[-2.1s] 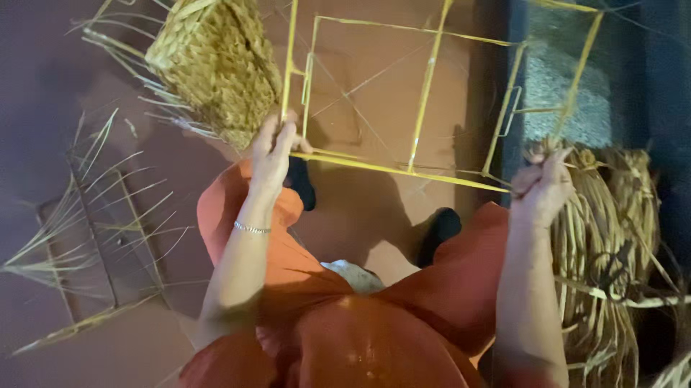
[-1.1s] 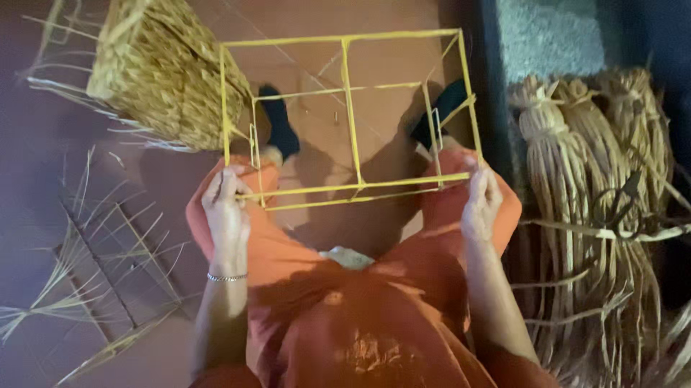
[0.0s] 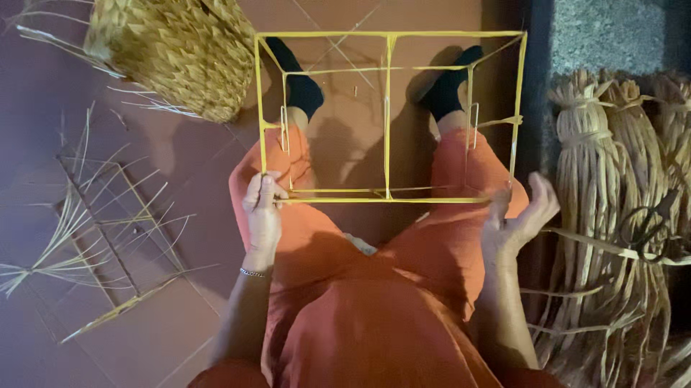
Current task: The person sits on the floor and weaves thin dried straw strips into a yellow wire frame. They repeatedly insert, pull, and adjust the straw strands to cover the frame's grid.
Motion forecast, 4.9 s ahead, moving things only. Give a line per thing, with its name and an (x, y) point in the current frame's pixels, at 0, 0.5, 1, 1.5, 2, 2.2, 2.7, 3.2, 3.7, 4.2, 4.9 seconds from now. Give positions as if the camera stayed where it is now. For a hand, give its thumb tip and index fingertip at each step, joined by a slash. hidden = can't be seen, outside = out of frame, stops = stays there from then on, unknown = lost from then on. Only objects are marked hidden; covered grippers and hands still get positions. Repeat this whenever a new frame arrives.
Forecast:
yellow wire frame: (389, 119) (390, 113) (373, 116) (366, 110) (347, 114) (346, 110) (337, 105) (330, 104) (341, 107) (368, 111) (368, 111)
small bunch of thick dried strips: hidden hidden outside outside outside outside outside outside outside (663, 266) (529, 229)
left hand: (267, 179)/(279, 177) (271, 182)/(278, 173) (255, 177)/(265, 169) (251, 166)/(259, 154) (237, 178)/(244, 171) (233, 170)/(242, 163) (226, 159)/(234, 156) (230, 150)/(230, 147) (222, 171)/(218, 158) (376, 223)/(386, 212) (404, 184)/(418, 179)
right hand: (505, 188)/(533, 180) (386, 120)/(392, 111) (369, 107)/(374, 111) (499, 136)/(497, 140) (508, 183)/(502, 185) (578, 237)/(575, 238) (690, 347)/outside outside outside (589, 254)/(583, 238) (491, 249)/(490, 231)

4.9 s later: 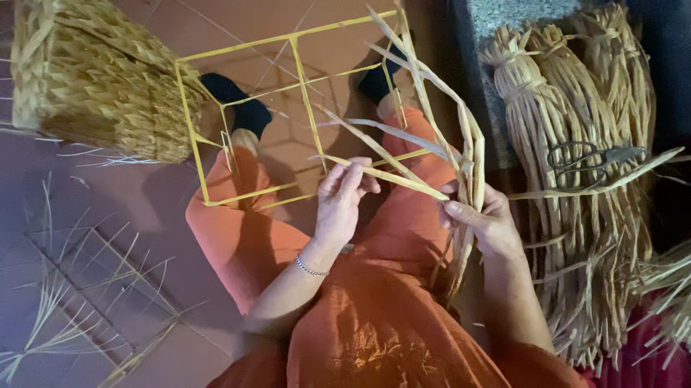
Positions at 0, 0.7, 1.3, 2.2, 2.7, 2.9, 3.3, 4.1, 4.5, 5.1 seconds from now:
yellow wire frame: (308, 113) (308, 113) (308, 113) (308, 113) (307, 91) (307, 90) (302, 90) (289, 95) (286, 94) (288, 89)
small bunch of thick dried strips: (471, 178) (522, 178) (462, 214) stops
thick dried straw strip: (394, 179) (361, 182) (350, 193) (299, 207) (289, 191) (280, 191) (277, 186) (261, 198) (246, 208) (228, 111)
left hand: (355, 168)/(368, 160) (268, 159)/(278, 153) (277, 170)/(277, 155) (228, 198)/(235, 190) (216, 190)/(230, 186) (216, 182)/(232, 185) (212, 175)/(225, 184) (211, 189)/(209, 180) (218, 199)/(216, 181) (221, 195)/(218, 182)
right hand: (450, 207)/(446, 191) (498, 191)/(499, 179) (486, 196)/(506, 182) (324, 210)/(321, 210) (297, 194)/(290, 192) (294, 200)/(287, 195) (289, 193)/(285, 188) (284, 203)/(284, 204) (248, 216)/(244, 210) (223, 133)/(209, 119)

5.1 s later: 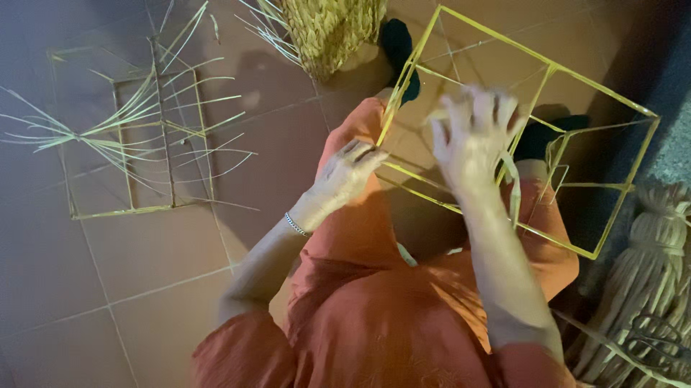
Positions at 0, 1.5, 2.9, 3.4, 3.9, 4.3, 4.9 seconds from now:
yellow wire frame: (523, 135) (523, 135) (500, 150) (482, 141) (460, 130) (461, 129) (466, 133)
thick dried straw strip: (459, 113) (480, 103) (410, 200) (381, 194) (368, 186) (366, 187) (376, 190)
left hand: (371, 167)/(383, 156) (376, 169)/(387, 160) (364, 174)/(372, 168) (346, 169)/(352, 167) (342, 158)/(352, 144) (345, 155)/(348, 150) (340, 164)/(346, 163)
right hand: (440, 129)/(448, 113) (497, 135)/(464, 156) (591, 387)/(586, 381) outside outside outside (664, 364)/(651, 367)

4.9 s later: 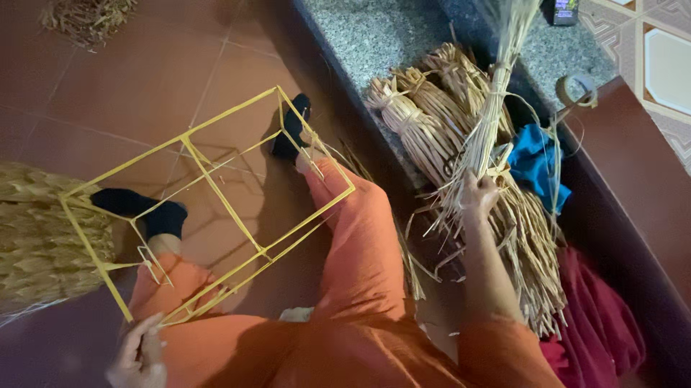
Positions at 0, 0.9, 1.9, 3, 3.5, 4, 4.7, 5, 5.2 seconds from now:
tied bundle of thin pale straw: (497, 97) (481, 143) (481, 148) (489, 155) (485, 151) (461, 160) stops
thin pale straw strand: hidden hidden (353, 218) (400, 183) (328, 230) (321, 252) (304, 256) (314, 252) (312, 227)
thin pale straw strand: hidden hidden hidden hidden (358, 259) (351, 264) (395, 284) hidden hidden
left hand: (152, 330)/(158, 322) (420, 249)/(414, 244) (273, 320)/(278, 312) (397, 247)/(398, 250) (255, 343)/(262, 336) (228, 385)/(240, 371) (209, 380)/(217, 369) (210, 378)/(216, 364) (224, 368)/(233, 355)
right hand: (468, 169)/(469, 176) (472, 161)/(466, 170) (481, 155)/(471, 161) (493, 157)/(485, 157) (479, 172)/(487, 164) (348, 289)/(335, 279) (415, 256)/(405, 256) (491, 251)/(494, 248) (473, 224)/(469, 234)

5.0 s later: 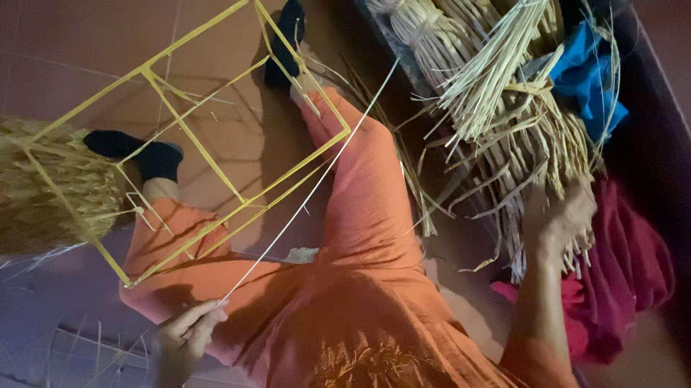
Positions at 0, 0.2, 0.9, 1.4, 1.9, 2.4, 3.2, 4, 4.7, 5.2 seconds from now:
thin pale straw strand: (315, 188) (310, 160) (364, 117) (408, 114) (404, 106) (418, 104) (351, 141) (347, 164) (306, 144) (198, 131)
thin pale straw strand: hidden hidden hidden hidden hidden hidden (403, 171) (370, 115) (310, 144) (202, 132)
left hand: (217, 315)/(223, 302) (229, 306)/(237, 293) (360, 228)/(367, 225) (398, 170)/(397, 148) (405, 161)/(409, 156) (439, 129)/(435, 130) (354, 240)/(354, 245) (331, 246)/(335, 243) (307, 242)/(311, 245) (245, 285)/(248, 287)
right hand: (521, 181)/(525, 177) (501, 149)/(496, 161) (477, 142)/(472, 144) (438, 178)/(432, 176) (458, 121)/(460, 125) (482, 128)/(479, 133) (454, 135)/(468, 124) (348, 175)/(345, 181) (307, 131)/(296, 122) (172, 111)/(153, 95)

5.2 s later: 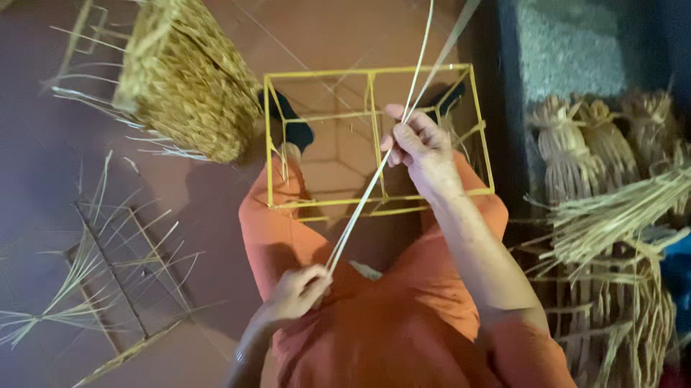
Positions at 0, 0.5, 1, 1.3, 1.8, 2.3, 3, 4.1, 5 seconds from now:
thick dried straw strip: (313, 210) (313, 210) (313, 210) (313, 210) (313, 210) (313, 210) (306, 214) (294, 161) (299, 211)
thin pale straw strand: (391, 149) (316, 97) (238, 164) (239, 162) (254, 171) (170, 187) (283, 151) (283, 161) (282, 160)
thin pale straw strand: (393, 151) (318, 94) (244, 162) (243, 161) (256, 171) (173, 187) (287, 150) (285, 161) (284, 161)
left hand: (327, 280)/(325, 283) (245, 286)/(249, 278) (271, 245)/(276, 240) (301, 225)/(304, 217) (294, 198)/(299, 194) (165, 189)/(174, 183) (284, 171)/(287, 172) (300, 197)/(294, 186) (296, 189)/(296, 189)
right hand: (399, 129)/(390, 111) (319, 59)/(309, 56) (280, 94)/(277, 96) (314, 225)/(310, 218) (355, 238)/(352, 239) (331, 217)/(329, 195) (299, 239)/(300, 240) (351, 102)/(331, 117) (317, 210)/(315, 209)

